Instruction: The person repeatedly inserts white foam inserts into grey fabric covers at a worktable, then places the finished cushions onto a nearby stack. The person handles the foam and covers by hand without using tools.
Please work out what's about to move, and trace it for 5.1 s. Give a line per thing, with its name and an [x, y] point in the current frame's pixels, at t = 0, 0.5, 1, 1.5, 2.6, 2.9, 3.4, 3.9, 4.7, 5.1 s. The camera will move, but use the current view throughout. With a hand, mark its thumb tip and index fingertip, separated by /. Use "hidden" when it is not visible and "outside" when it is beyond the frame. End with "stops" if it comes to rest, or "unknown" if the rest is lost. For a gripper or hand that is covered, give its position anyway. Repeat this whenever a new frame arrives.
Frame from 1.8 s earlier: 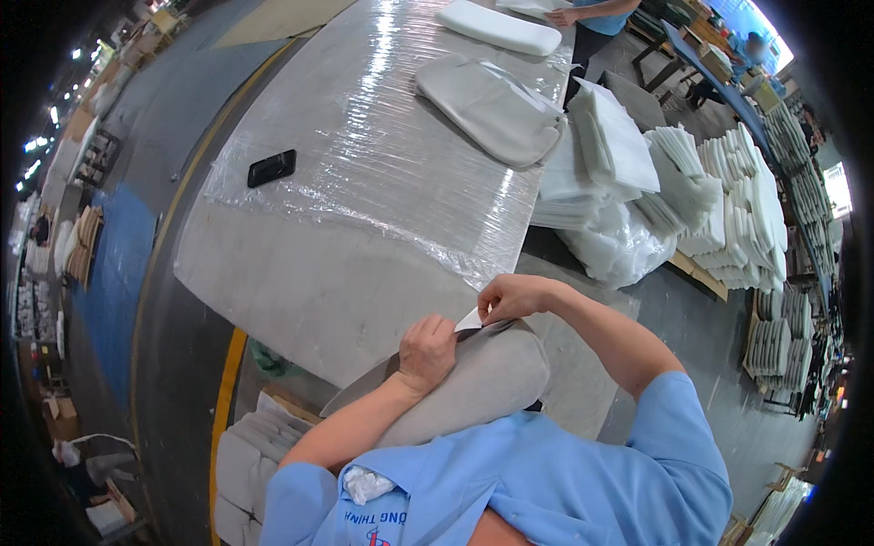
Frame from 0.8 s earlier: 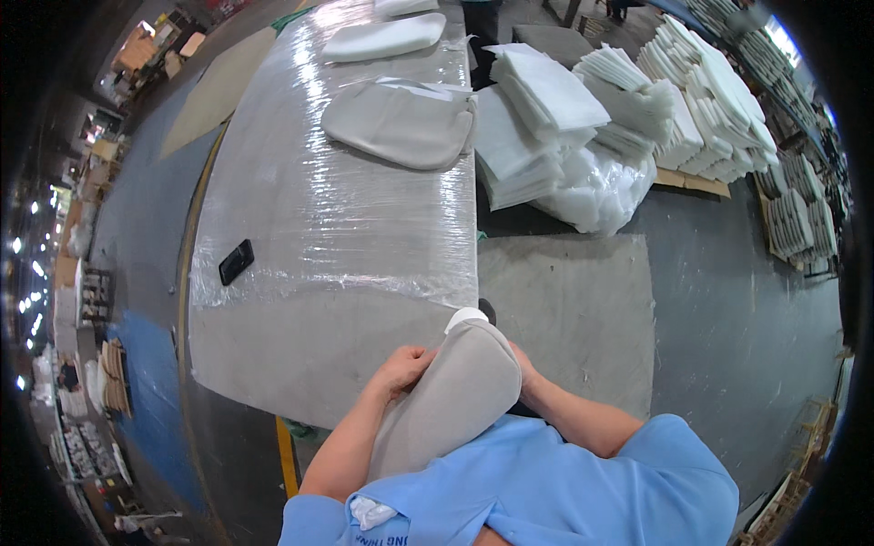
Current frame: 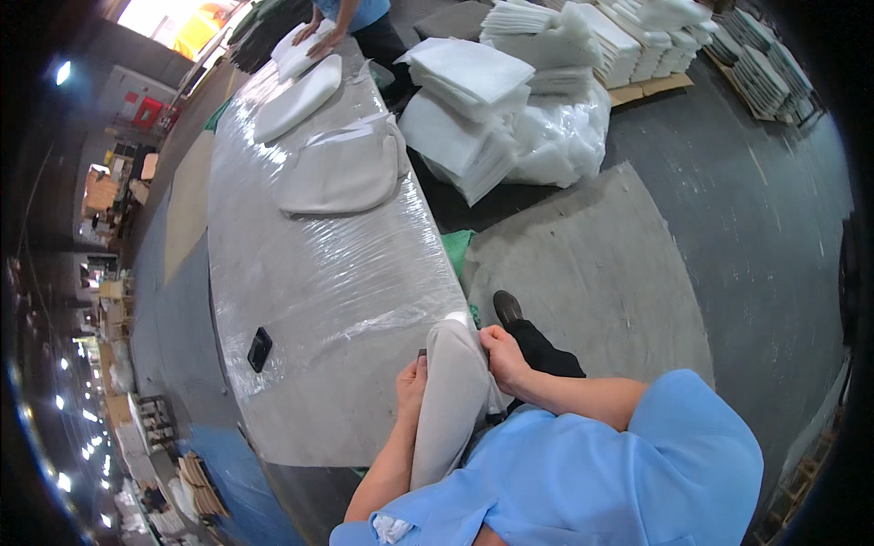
grey fabric cover with white foam insert: [451, 396] [493, 383] [495, 371] [490, 377] [458, 376] [452, 382] [494, 377] [505, 380] [488, 384] [460, 384]
left hand: [422, 356]/[437, 362] [470, 342]/[480, 348] [463, 325]/[463, 344] [459, 316]/[461, 334] [452, 304]/[453, 322] [448, 308]/[447, 325] [483, 313]/[480, 313] [491, 306]/[486, 313] [475, 314]/[466, 319] [466, 311]/[457, 315]
right hand: [479, 330]/[476, 340] [507, 281]/[475, 316] [501, 295]/[473, 317] [503, 309]/[485, 327] [478, 327]/[481, 319] [493, 313]/[489, 312] [500, 310]/[496, 308] [500, 307]/[504, 312] [485, 306]/[484, 319] [465, 317]/[469, 323]

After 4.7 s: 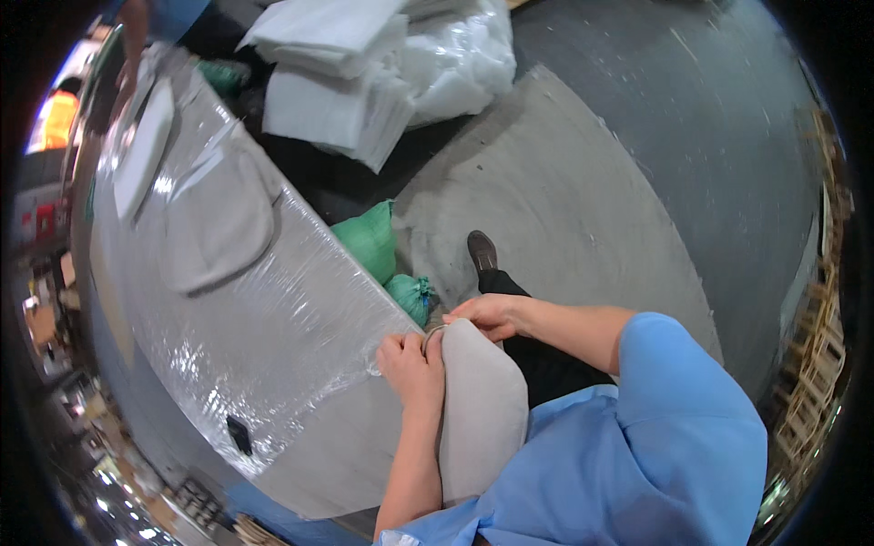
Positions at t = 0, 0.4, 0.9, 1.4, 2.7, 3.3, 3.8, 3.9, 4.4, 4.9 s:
grey fabric cover with white foam insert: [481, 407] [450, 414] [447, 410] [452, 406] [450, 408] [447, 407] [474, 419] [478, 417] [484, 400] [485, 416]
left hand: [435, 334]/[426, 342] [422, 332]/[413, 339] [419, 334]/[443, 316] [406, 333]/[433, 296] [458, 415]/[391, 354] [409, 379]/[416, 347] [469, 323]/[468, 314] [484, 325]/[480, 317] [477, 318]/[480, 320] [467, 328]/[467, 336]
right hand: [441, 315]/[446, 329] [423, 332]/[430, 336] [431, 329]/[434, 333] [472, 288]/[453, 285] [435, 315]/[413, 336] [450, 292]/[433, 314] [461, 311]/[448, 318] [473, 315]/[461, 323] [486, 310]/[478, 321] [472, 330]/[466, 340]

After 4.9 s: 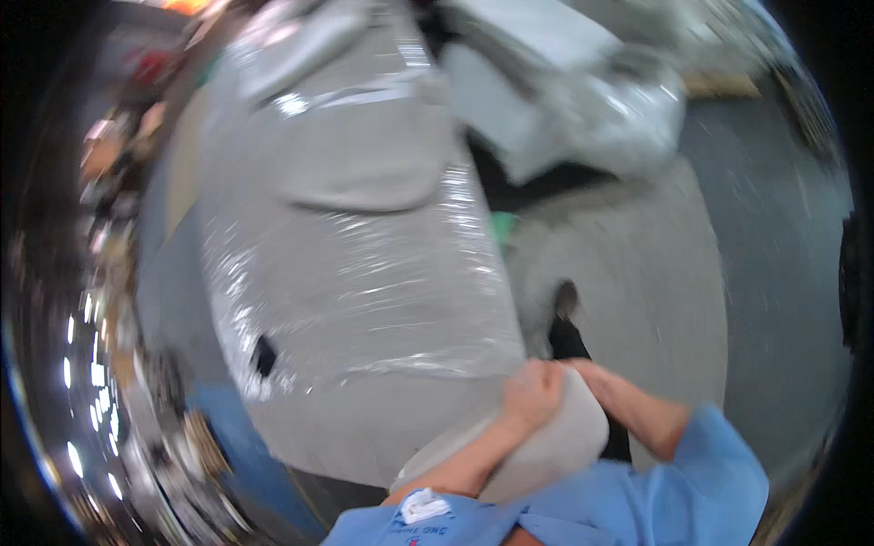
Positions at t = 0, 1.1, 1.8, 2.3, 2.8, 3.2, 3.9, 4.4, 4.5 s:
grey fabric cover with white foam insert: [526, 448] [537, 433] [527, 429] [530, 431] [534, 422] [500, 450] [438, 474] [366, 468] [381, 431]
left hand: [557, 366]/[549, 372] [542, 378]/[537, 352] [604, 337]/[594, 310] [576, 340]/[569, 306] [546, 325]/[538, 292] [462, 450]/[463, 432] [452, 481]/[450, 462] [311, 455]/[322, 429] [314, 440]/[329, 420]
right hand: [546, 368]/[536, 374] [600, 353]/[570, 342] [620, 324]/[587, 313] [615, 310]/[584, 305] [558, 309]/[538, 310] [570, 426]/[532, 392] [490, 470]/[458, 450] [448, 538]/[415, 484] outside/[405, 498]

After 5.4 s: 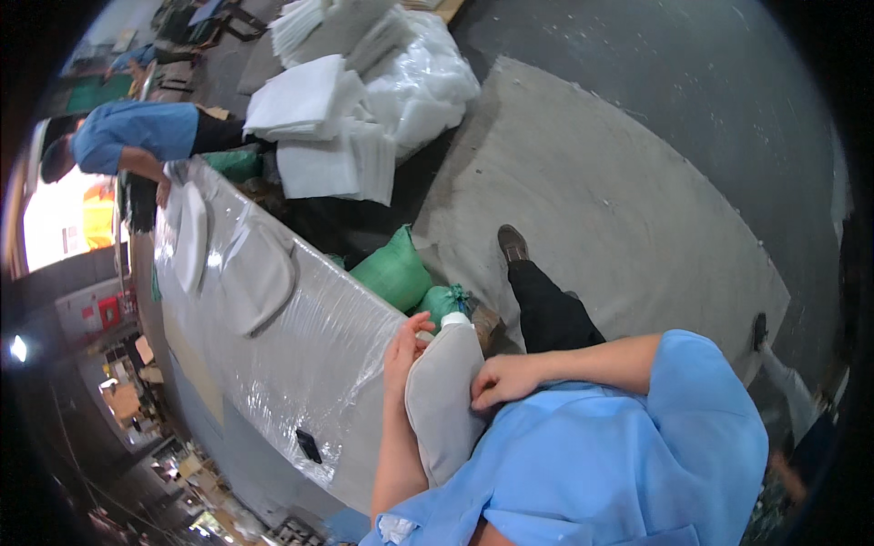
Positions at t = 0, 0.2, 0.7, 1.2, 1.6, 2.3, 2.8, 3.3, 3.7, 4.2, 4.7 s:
grey fabric cover with white foam insert: [444, 399] [447, 397] [444, 398] [447, 401] [450, 403] [458, 386] [469, 385] [518, 370] [510, 367] [488, 364] [464, 367]
left hand: [408, 326]/[430, 320] [422, 299]/[449, 318] [460, 325]/[453, 330] [461, 333]/[455, 333] [471, 341]/[455, 337] [470, 315]/[466, 321] [464, 314]/[464, 323] [499, 290]/[496, 299] [490, 305]/[488, 314] [448, 294]/[454, 284] [423, 321]/[432, 312]
right hand: [475, 405]/[479, 405] [482, 353]/[486, 352] [470, 356]/[473, 362] [481, 350]/[482, 360] [474, 352]/[473, 361] [478, 321]/[475, 337] [473, 316]/[467, 325] [513, 298]/[502, 312] [494, 309]/[487, 317] [479, 322]/[481, 329] [484, 290]/[483, 308]

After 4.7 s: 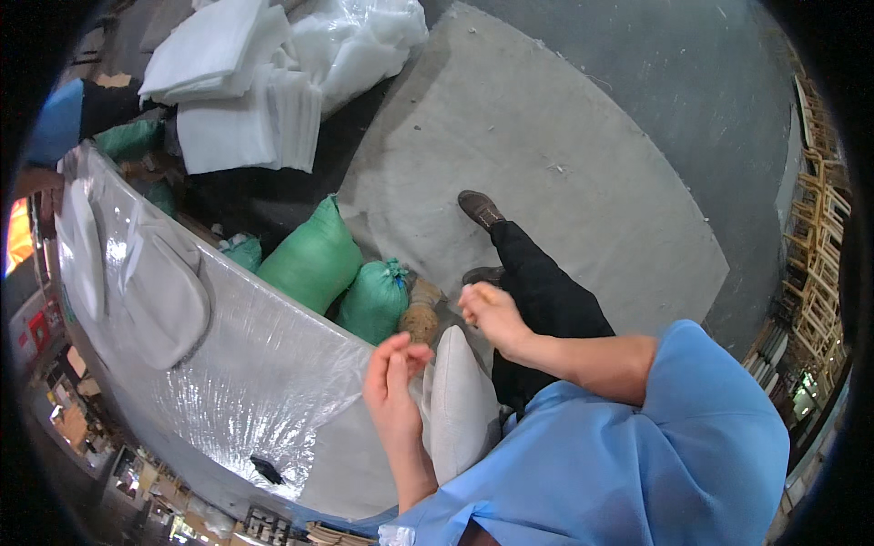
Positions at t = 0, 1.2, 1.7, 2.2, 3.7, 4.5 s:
grey fabric cover with white foam insert: [460, 405] [448, 460] [444, 449] [454, 428] [454, 454] outside
left hand: [399, 353]/[406, 337] [431, 434]/[442, 420] [419, 453]/[419, 453] [444, 452]/[458, 445] [464, 458]/[465, 458] [465, 507]/[446, 493]
right hand: [458, 292]/[455, 312] [331, 403]/[362, 417] [391, 421]/[380, 386] [378, 391]/[376, 366] [342, 416]/[333, 395] outside

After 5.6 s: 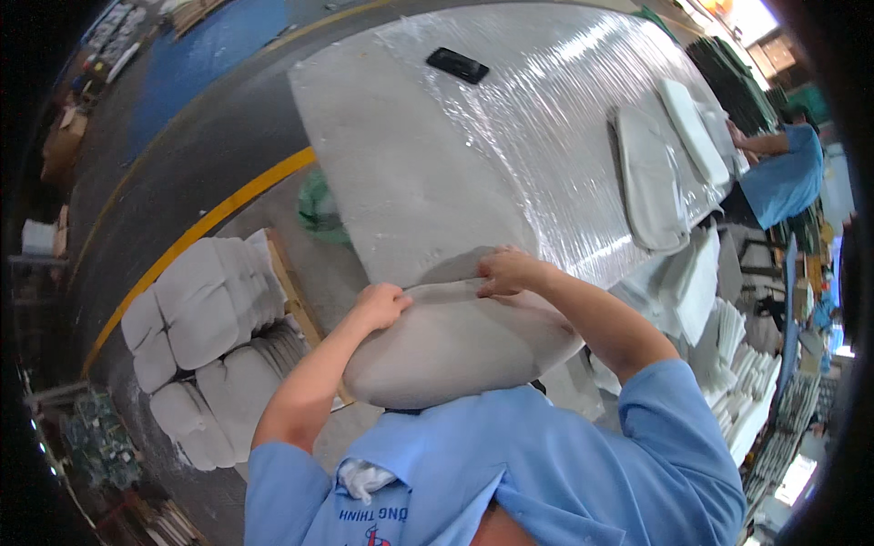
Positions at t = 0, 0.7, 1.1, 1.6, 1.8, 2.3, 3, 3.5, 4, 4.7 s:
grey fabric cover with white foam insert: [462, 344] [461, 343] [469, 336] [468, 340] [470, 341] [472, 341] [484, 242] [470, 242] [464, 247] [457, 237]
left hand: [409, 301]/[399, 302] [391, 271]/[385, 274] [369, 363]/[343, 358] [359, 348]/[351, 361] [356, 347]/[348, 365] [354, 338]/[359, 354] [369, 134]/[375, 147] [398, 107]/[431, 107] [428, 146]/[420, 131] [406, 127]/[409, 139]
right hand: [482, 286]/[482, 271] [473, 257]/[478, 253] [555, 297]/[559, 306] [543, 292]/[551, 321] [540, 287]/[551, 317] [531, 280]/[555, 307] [588, 288]/[589, 288] [493, 373]/[482, 355] [446, 129]/[438, 110] [430, 133]/[423, 122]

